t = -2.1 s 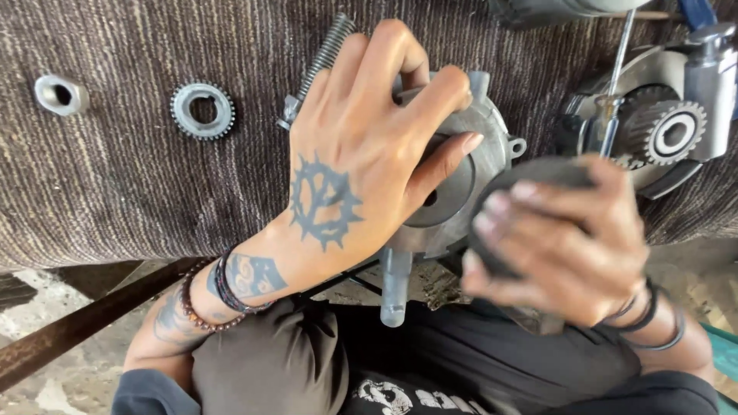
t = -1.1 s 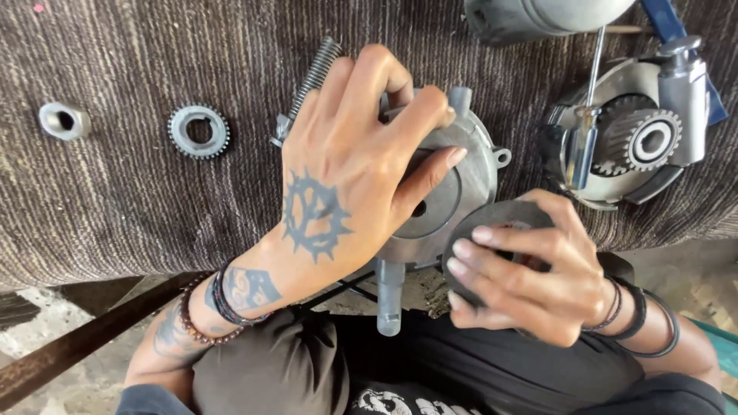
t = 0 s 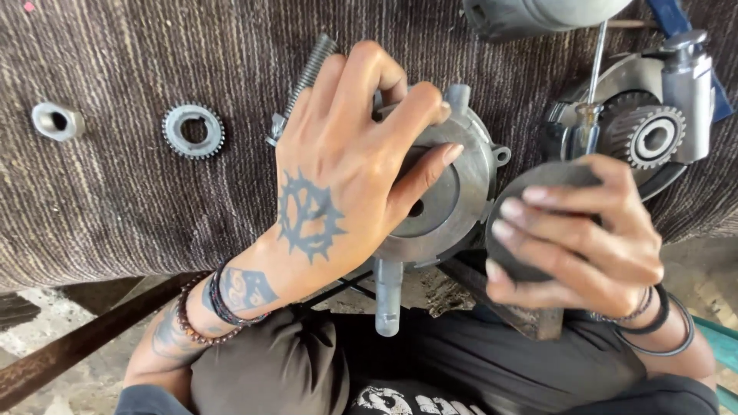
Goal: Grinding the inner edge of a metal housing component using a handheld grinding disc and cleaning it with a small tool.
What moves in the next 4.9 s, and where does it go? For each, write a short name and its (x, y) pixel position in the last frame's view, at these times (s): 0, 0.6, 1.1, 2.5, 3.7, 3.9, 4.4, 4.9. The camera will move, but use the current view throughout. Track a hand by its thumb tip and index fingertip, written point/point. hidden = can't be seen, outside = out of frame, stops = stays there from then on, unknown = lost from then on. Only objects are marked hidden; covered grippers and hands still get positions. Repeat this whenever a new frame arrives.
dark grinding disc with red label: (549, 221) outside outside (659, 321) (494, 261) (481, 269) (511, 259) (482, 269)
flat metal ring plate with tabs: (413, 187) (405, 197) (407, 177) (386, 157) (404, 189) (406, 198) (407, 204) (403, 197)
left hand: (468, 130)/(421, 119) (396, 143)/(397, 102) (397, 158)/(411, 103) (392, 131)/(375, 102) (444, 124)/(415, 115) (443, 126)/(416, 120) (447, 136)/(414, 124) (449, 138)/(411, 122)
right hand: (489, 259)/(502, 232) (667, 350)/(721, 301) outside (601, 323)/(628, 291) (435, 289)/(448, 258) (428, 288)/(444, 259) (444, 288)/(451, 267) (423, 289)/(441, 257)

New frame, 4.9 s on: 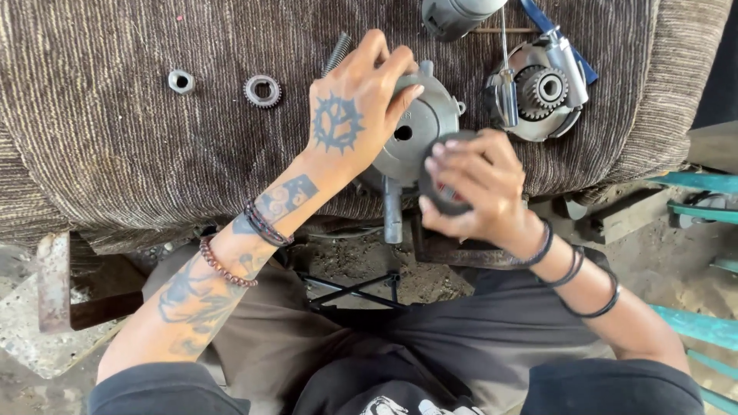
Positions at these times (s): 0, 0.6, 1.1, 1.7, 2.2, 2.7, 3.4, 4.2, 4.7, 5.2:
dark grinding disc with red label: (458, 174) (459, 186) (464, 184) (456, 167) (469, 166) (454, 186) (438, 201) (473, 160) (475, 166) (472, 155)
left hand: (426, 80)/(402, 74) (432, 86)/(402, 75) (421, 72)/(395, 67) (420, 78)/(396, 66) (420, 83)/(397, 69) (420, 81)/(396, 71) (419, 77)/(393, 68) stops
right hand: (419, 198)/(430, 171) (421, 214)/(427, 188) (428, 204)/(437, 178) (419, 201)/(429, 153) (426, 189)/(437, 166) (426, 195)/(431, 176) (410, 211)/(417, 185) (428, 192)/(435, 172) (428, 198)/(439, 173) (427, 184)/(435, 164)

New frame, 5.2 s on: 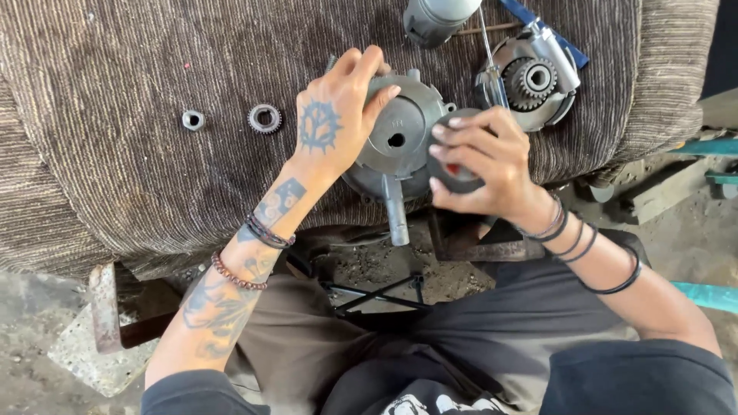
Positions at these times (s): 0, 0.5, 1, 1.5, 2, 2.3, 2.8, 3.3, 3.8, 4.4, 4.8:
dark grinding disc with red label: (464, 152) (463, 149) (457, 159) (467, 146) (472, 150) (489, 183) (574, 157) (461, 169) (462, 143) (457, 148) (456, 171)
left hand: (403, 86)/(377, 78) (401, 83)/(376, 78) (391, 80)/(377, 72) (397, 86)/(382, 75) (394, 84)/(380, 76) (392, 82)/(378, 75) (392, 95)/(383, 76) (388, 136)/(379, 96) (382, 115)/(383, 90) (377, 91)/(389, 62) (419, 87)/(406, 75)
right hand: (424, 185)/(429, 165) (423, 182)/(429, 163) (417, 189)/(425, 170) (422, 182)/(434, 164) (425, 184)/(435, 165) (454, 213)/(458, 188) (520, 189)/(540, 162) (434, 200)/(438, 162) (432, 175)/(436, 129) (440, 187)/(429, 149) (433, 208)/(429, 179)

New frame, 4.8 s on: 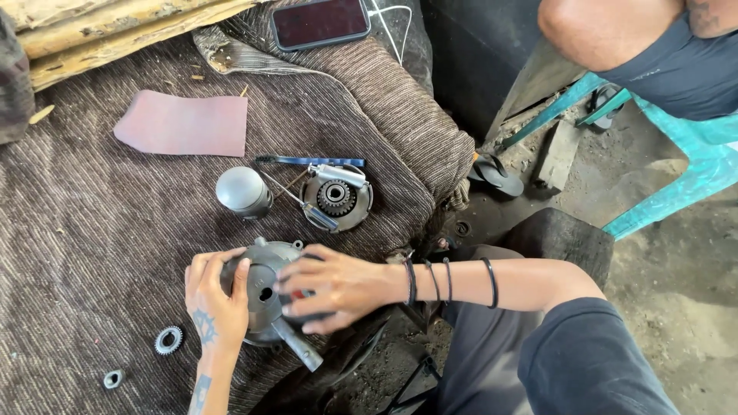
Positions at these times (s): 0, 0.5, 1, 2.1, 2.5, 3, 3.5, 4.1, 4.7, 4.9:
dark grinding disc with red label: (307, 293) (306, 289) (310, 305) (303, 300) (298, 310) (303, 292) (306, 269) (309, 279) stops
left hand: (246, 258)/(242, 252) (245, 263)/(234, 259) (245, 263)/(236, 264) (237, 258)/(215, 263) (237, 258)/(218, 268) (239, 264)/(222, 274) (242, 267)/(222, 276) (257, 263)/(221, 271) (244, 263)/(215, 269) (242, 264)/(221, 269)
right hand: (305, 330)/(289, 312) (309, 328)/(287, 310) (317, 340)/(299, 329) (301, 335)/(283, 321) (296, 336)/(283, 320) (302, 324)/(292, 306) (301, 312)/(289, 296) (304, 323)/(291, 306) (302, 320)/(286, 300) (298, 321)/(285, 303)

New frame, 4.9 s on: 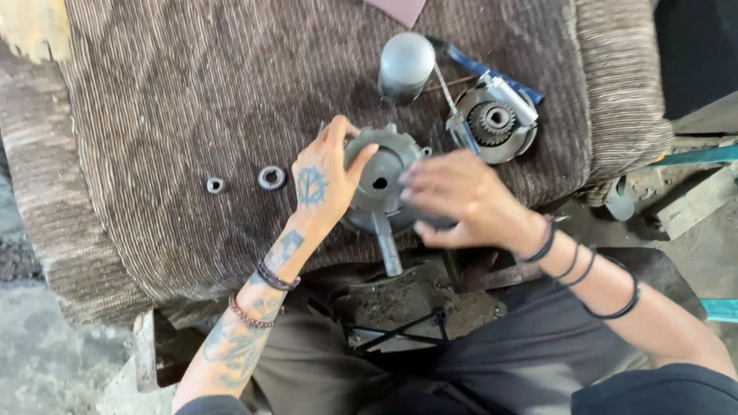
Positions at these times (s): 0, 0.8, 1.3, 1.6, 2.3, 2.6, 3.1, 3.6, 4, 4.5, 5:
dark grinding disc with red label: (438, 196) (422, 221) (427, 218) (438, 194) (435, 198) (439, 182) (440, 180) (429, 202) (442, 187) stops
left hand: (377, 146)/(354, 141) (393, 150)/(366, 131) (385, 136)/(371, 139) (390, 131)/(375, 131) (389, 139)/(376, 137) (389, 140)/(376, 137) (388, 138)/(378, 135) (385, 134)/(372, 136) stops
right hand: (411, 231)/(407, 208) (406, 249)/(397, 230) (408, 238)/(405, 218) (413, 226)/(404, 203) (415, 236)/(407, 212) (410, 227)/(404, 202) (414, 219)/(409, 195) (409, 228)/(406, 208) stops

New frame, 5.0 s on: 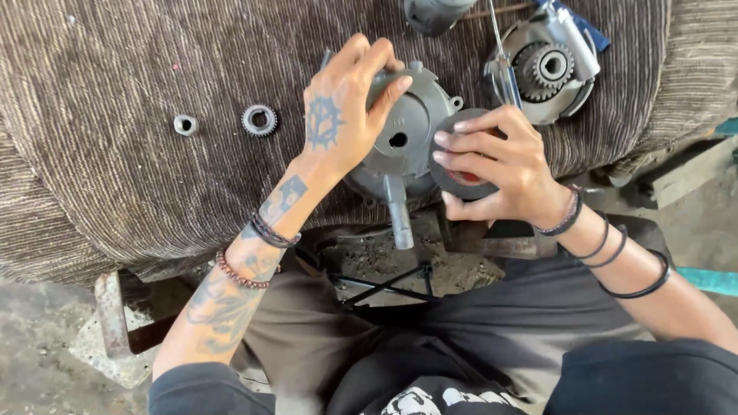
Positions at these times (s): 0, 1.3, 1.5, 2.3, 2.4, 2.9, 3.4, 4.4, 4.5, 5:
dark grinding disc with red label: (473, 156) (458, 179) (482, 148) (462, 189) (483, 150) (551, 201) (536, 203) (568, 235) (560, 225) (479, 164)
flat metal ring plate with tabs: (395, 123) (397, 128) (397, 124) (399, 127) (399, 125) (379, 142) (394, 208) (426, 136) (413, 127) (397, 144)
left hand: (413, 78)/(390, 76) (414, 75)/(391, 78) (416, 76)/(392, 81) (416, 80)/(392, 80) (417, 80)/(392, 79) (357, 86)/(371, 86) (360, 202)/(364, 178) (402, 106)/(414, 86) (382, 100)/(395, 79) (399, 108)/(369, 102)
right hand: (434, 199)/(434, 168) (427, 200)/(431, 170) (436, 192)/(441, 160) (433, 209)/(433, 184) (442, 194)/(441, 162) (509, 234)/(513, 203) (504, 227)/(519, 205) (532, 253)/(543, 236) (521, 243)/(530, 224) (448, 188)/(449, 155)

